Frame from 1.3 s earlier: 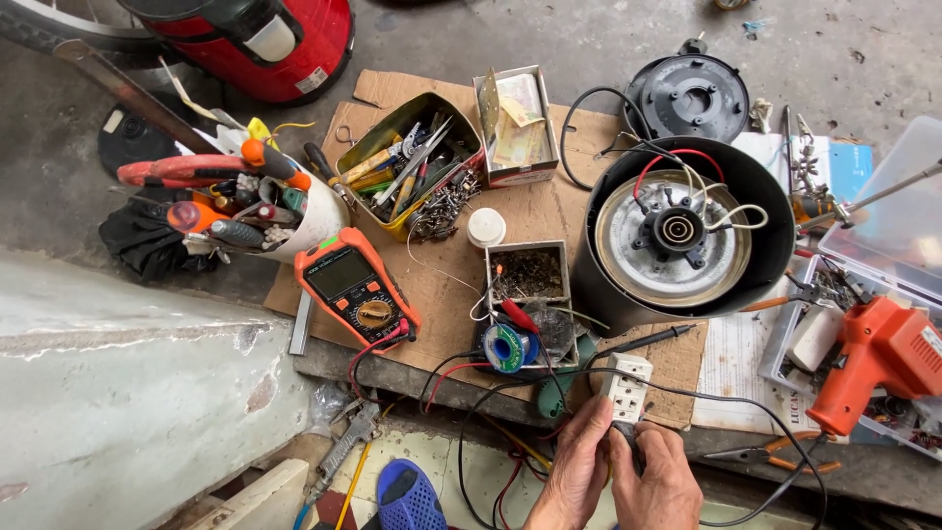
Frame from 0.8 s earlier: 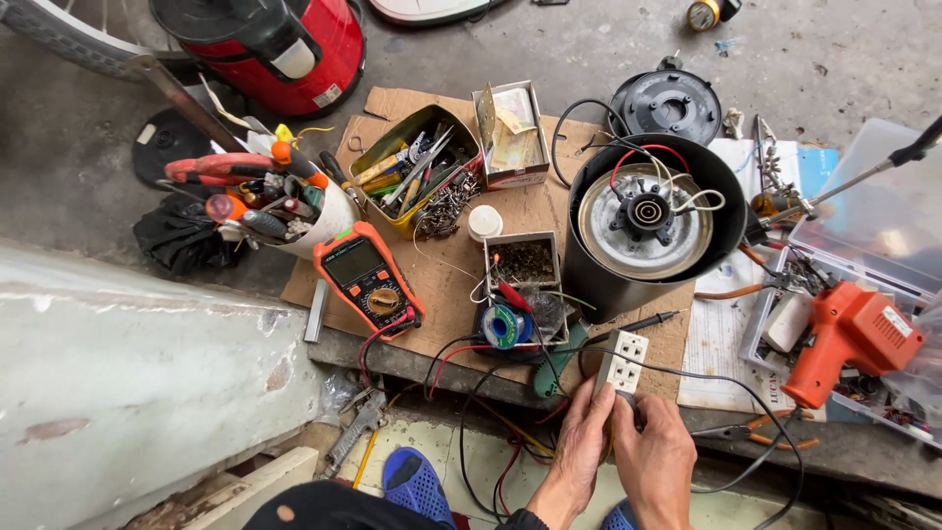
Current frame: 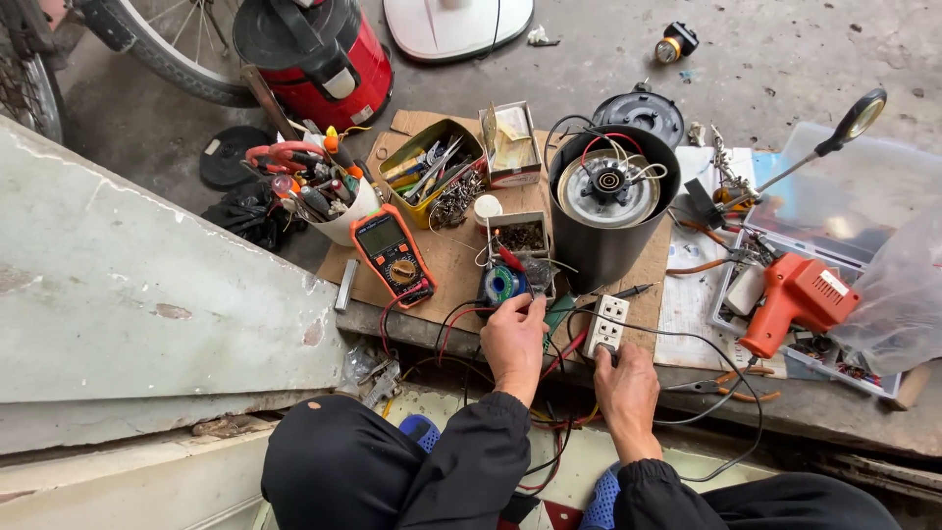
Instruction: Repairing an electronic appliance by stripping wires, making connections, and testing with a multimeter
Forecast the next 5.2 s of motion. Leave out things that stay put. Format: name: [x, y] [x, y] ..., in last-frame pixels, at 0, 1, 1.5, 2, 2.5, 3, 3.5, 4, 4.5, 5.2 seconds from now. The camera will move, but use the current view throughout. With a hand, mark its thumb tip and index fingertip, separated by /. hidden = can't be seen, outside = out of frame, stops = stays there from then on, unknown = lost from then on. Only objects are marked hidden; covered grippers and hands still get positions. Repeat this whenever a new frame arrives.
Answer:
test lead with red alligator clip: [509, 258] [499, 247] [488, 258] [519, 288] [514, 287] [493, 264] [514, 251] [492, 256] [480, 257] [486, 276]
left hand: [544, 297]/[533, 297] [524, 290]/[522, 290] [506, 318]/[512, 315] [531, 358]/[534, 350] [530, 359]/[533, 350] [519, 339]/[522, 330] [524, 335]/[526, 328] [504, 333]/[509, 327] [494, 331]/[499, 325] [496, 342]/[502, 338]
right hand: [598, 350]/[614, 362] [602, 350]/[612, 364] [606, 350]/[616, 362] [605, 348]/[616, 357] [605, 348]/[614, 359] [612, 348]/[624, 355] [612, 348]/[630, 354] [613, 349]/[619, 330] [625, 346]/[618, 330] [621, 344]/[613, 327]

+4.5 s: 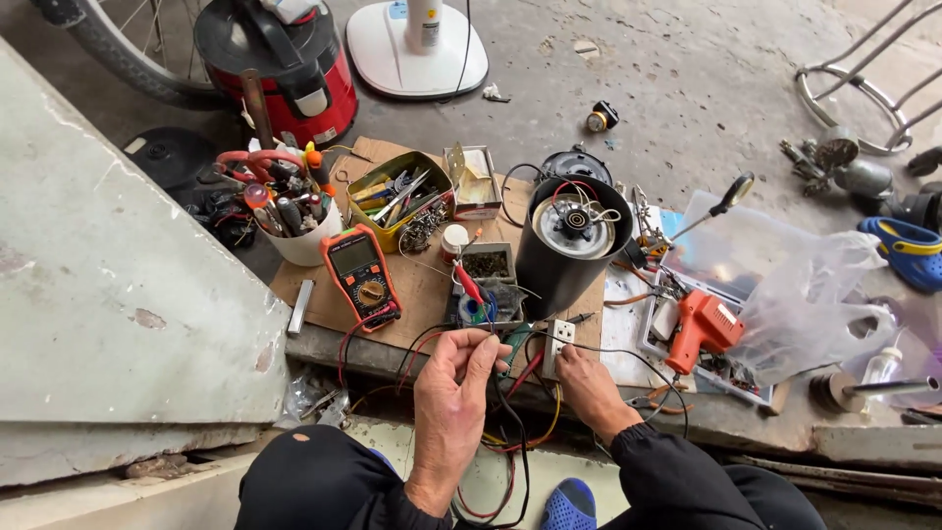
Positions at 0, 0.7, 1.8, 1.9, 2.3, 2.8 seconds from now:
test lead with red alligator clip: [468, 283] [467, 298] [466, 294] [462, 293] [461, 296] [456, 300]
white power strip: [559, 346] [559, 340] [559, 334] [555, 333] [546, 329] [533, 320]
left hand: [495, 349]/[496, 344] [486, 363]/[489, 360] [489, 353]/[489, 353] [484, 353]/[485, 354] stops
right hand: [569, 375]/[563, 361] [565, 373]/[558, 357] [566, 373]/[558, 363] [566, 373]/[556, 363] [572, 361]/[558, 350] [611, 286]/[620, 286]

